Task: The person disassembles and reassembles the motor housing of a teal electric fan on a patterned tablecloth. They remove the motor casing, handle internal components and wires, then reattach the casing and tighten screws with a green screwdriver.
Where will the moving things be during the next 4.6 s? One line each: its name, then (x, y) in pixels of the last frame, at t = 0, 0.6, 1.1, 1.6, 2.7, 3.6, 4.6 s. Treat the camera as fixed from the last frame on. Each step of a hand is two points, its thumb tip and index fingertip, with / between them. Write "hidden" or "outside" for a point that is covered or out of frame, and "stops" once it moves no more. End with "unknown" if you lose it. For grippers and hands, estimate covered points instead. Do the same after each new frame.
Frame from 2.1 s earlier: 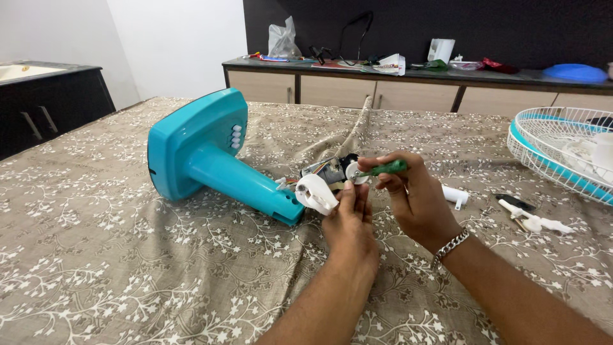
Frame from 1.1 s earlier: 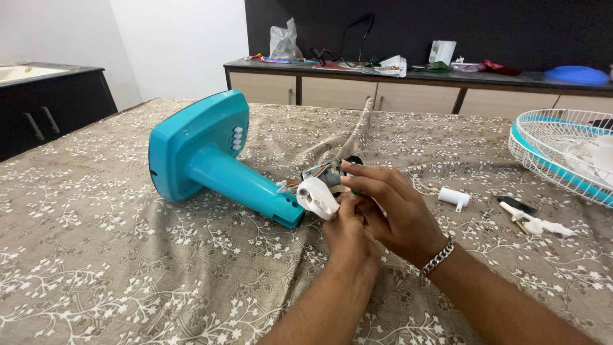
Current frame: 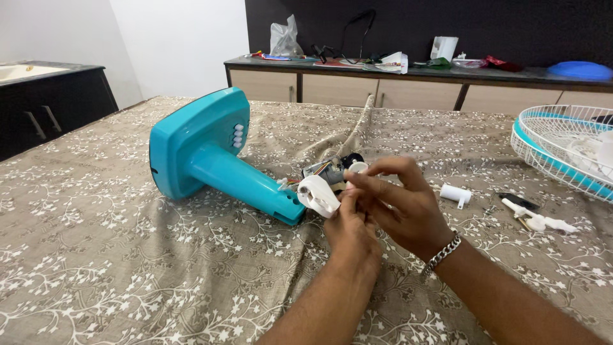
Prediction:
green screwdriver: hidden hidden (363, 161) hidden (360, 179) (358, 178) hidden
right hand: (359, 199)/(350, 174) (358, 182)/(348, 160) (353, 172)/(347, 147) (355, 189)/(343, 164) (363, 185)/(357, 158) (360, 187)/(349, 159) (365, 195)/(353, 177)

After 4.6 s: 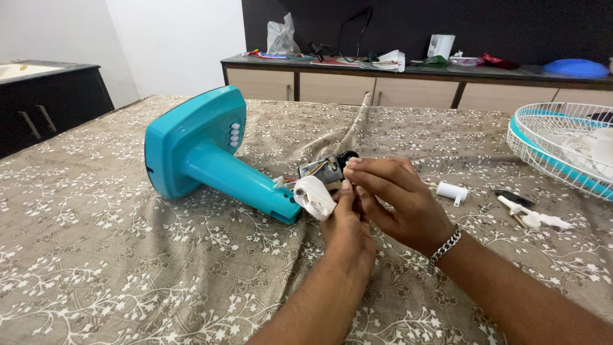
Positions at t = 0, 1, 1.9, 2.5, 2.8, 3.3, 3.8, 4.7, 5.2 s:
right hand: (362, 193)/(350, 175) (351, 208)/(334, 193) (355, 203)/(337, 186) (353, 200)/(331, 180) (352, 191)/(337, 177) (357, 206)/(342, 181) (354, 204)/(334, 194) (346, 187)/(338, 180) (347, 187)/(342, 176)

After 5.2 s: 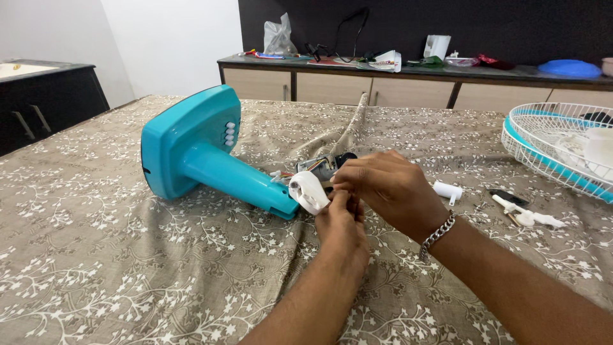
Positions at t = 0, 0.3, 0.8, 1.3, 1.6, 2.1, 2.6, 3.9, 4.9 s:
fan motor with white bracket: (323, 172) (324, 173) (324, 175) (325, 173) (327, 172) (328, 175) (326, 176) (345, 187) (355, 209)
green screwdriver: hidden (353, 174) (353, 177) (353, 181) (356, 179) (412, 150) (414, 201) hidden hidden
left hand: (341, 188)/(341, 187) (342, 187)/(345, 187) (342, 188)/(344, 188) (345, 188)/(347, 189) (344, 188)/(347, 188) (341, 185)/(344, 187) (337, 187)/(352, 187) (355, 196)/(316, 185) (337, 217)/(354, 165)
right hand: (344, 189)/(340, 178) (343, 184)/(344, 167) (351, 193)/(333, 170) (345, 196)/(346, 177) (349, 192)/(353, 177) (410, 136)/(411, 122) (402, 205)/(405, 191) (371, 194)/(368, 189) (376, 214)/(383, 228)

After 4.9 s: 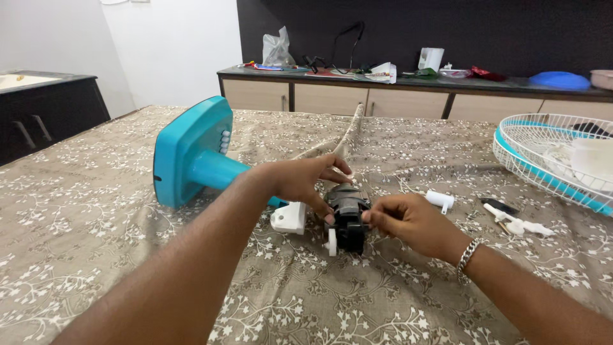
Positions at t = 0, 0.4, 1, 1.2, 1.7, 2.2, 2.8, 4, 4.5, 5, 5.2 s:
teal fan base and stand: (204, 163) (204, 163) (204, 163) (204, 163) (229, 160) (241, 162) (243, 161) (295, 115) (320, 119) (328, 120) (328, 120)
fan motor with white bracket: (346, 213) (343, 211) (349, 208) (354, 207) (345, 180) (343, 189) (348, 193) (347, 201) (339, 194) stops
left hand: (328, 221)/(345, 171) (331, 220)/(317, 186) (369, 255)/(336, 200) (355, 260)/(345, 201) (315, 207)/(328, 158) (315, 214)/(328, 174) (267, 164)/(263, 178) (319, 139)/(315, 143) (324, 131)/(322, 139) (329, 226)/(324, 175) (321, 220)/(322, 173)
right hand: (365, 217)/(373, 231) (364, 169)/(361, 172) (346, 160)/(326, 189) (365, 159)/(341, 181) (374, 164)/(363, 160) (361, 192)/(367, 173) (360, 177)/(355, 192) (366, 189)/(362, 199) (364, 184)/(365, 181) (364, 194)/(363, 185) (358, 202)/(362, 190)

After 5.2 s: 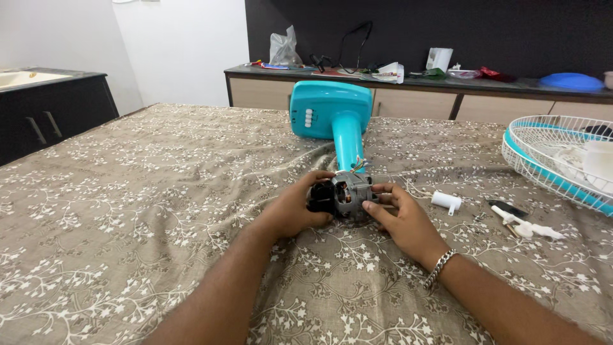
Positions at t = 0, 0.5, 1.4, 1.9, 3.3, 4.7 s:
white plastic gear shaft: hidden hidden hidden (538, 230) (526, 194) (395, 193)
small white plastic gear: (523, 232) (523, 232) (523, 232) (523, 232) (523, 232) (370, 210)
left hand: (329, 222)/(331, 174) (312, 217)/(315, 187) (321, 197)/(320, 184) (310, 189)/(310, 189) (305, 185)/(307, 186) (362, 206)/(378, 195)
right hand: (368, 205)/(372, 192) (365, 214)/(375, 193) (392, 195)/(397, 193) (530, 209)/(544, 209) (513, 215)/(536, 225) (365, 220)/(376, 213)

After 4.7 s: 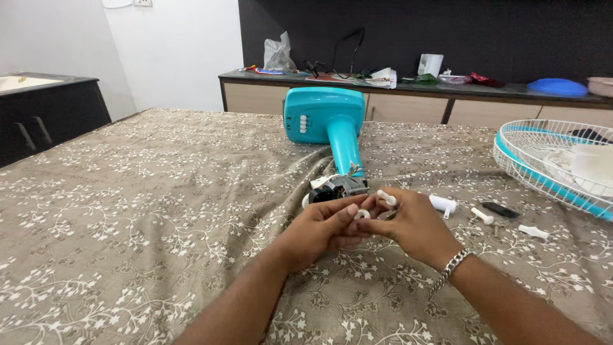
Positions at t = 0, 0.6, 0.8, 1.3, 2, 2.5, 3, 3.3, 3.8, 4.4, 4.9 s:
white plastic gear shaft: (386, 197) (360, 205) (357, 206) (358, 214) (339, 213) (337, 212) (344, 209) (351, 212) (344, 211) (336, 212) (335, 212)
small white plastic gear: (362, 215) (341, 199) (339, 197) (341, 209) (345, 214) (344, 211) (348, 210) (349, 211) (342, 210) (332, 208) (330, 207)
left hand: (354, 211)/(369, 200) (339, 204)/(340, 192) (339, 202)/(339, 190) (339, 214)/(340, 195) (342, 224)/(342, 206) (346, 224)/(342, 205) (346, 222)/(338, 188) (324, 192)/(301, 170) (317, 211)/(315, 192) stops
right hand: (357, 225)/(368, 217) (376, 211)/(369, 223) (372, 212)/(367, 221) (356, 221)/(355, 210) (365, 219)/(357, 219) (363, 214)/(353, 213) (361, 217)/(354, 215) (366, 216)/(364, 212) (355, 225)/(359, 222) (343, 224)/(348, 223) (341, 223)/(345, 219)

